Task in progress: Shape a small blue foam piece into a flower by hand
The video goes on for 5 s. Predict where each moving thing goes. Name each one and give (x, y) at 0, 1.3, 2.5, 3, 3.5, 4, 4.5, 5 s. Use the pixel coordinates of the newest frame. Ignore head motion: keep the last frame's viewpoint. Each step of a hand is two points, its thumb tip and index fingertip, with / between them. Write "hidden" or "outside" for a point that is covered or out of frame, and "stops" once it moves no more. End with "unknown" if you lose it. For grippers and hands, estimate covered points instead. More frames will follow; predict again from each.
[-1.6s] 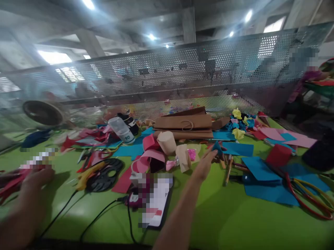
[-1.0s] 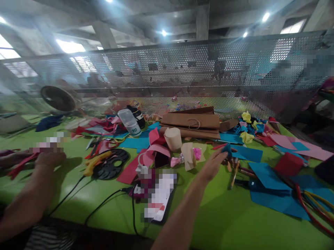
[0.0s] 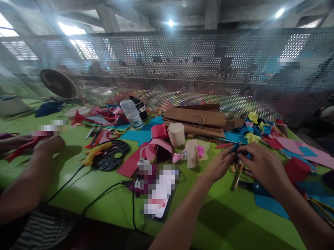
small blue foam piece: (235, 149) (239, 154) (240, 156) (241, 158) (242, 157) (242, 159) stops
left hand: (236, 154)/(242, 149) (238, 153)/(243, 159) unknown
right hand: (239, 153)/(237, 153) (240, 157)/(241, 156) (241, 162)/(243, 162) (243, 165)/(244, 164) (244, 165)/(243, 166) (243, 167)/(244, 169) stops

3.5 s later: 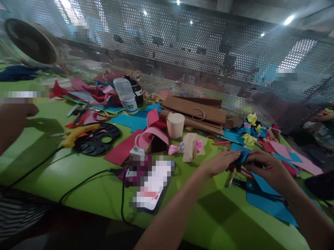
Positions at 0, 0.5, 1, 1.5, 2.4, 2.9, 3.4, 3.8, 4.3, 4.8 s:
left hand: (240, 153)/(245, 154) (241, 154)/(248, 155) (241, 155)/(249, 156) (241, 155)/(247, 156) (243, 150)/(245, 145) (247, 155)/(249, 147) (250, 159)/(250, 149) (251, 162)/(250, 150) (245, 158)/(250, 151) (244, 157)/(249, 153)

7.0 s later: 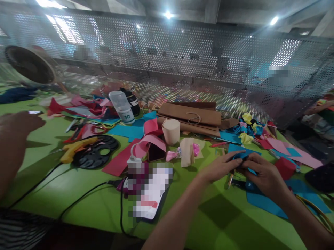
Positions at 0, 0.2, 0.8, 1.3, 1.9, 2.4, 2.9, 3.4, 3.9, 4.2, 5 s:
left hand: (245, 161)/(245, 152) (245, 162)/(247, 153) (241, 158)/(245, 152) (238, 155)/(243, 146) (241, 158)/(245, 146) stops
right hand: (240, 168)/(239, 171) (240, 167)/(238, 170) (244, 164)/(247, 159) (241, 165)/(238, 162) (241, 163)/(237, 163) (241, 163)/(238, 163) (240, 163)/(238, 162) (242, 161)/(241, 160) (243, 161)/(241, 162) (243, 162)/(242, 163) (242, 166)/(241, 166)

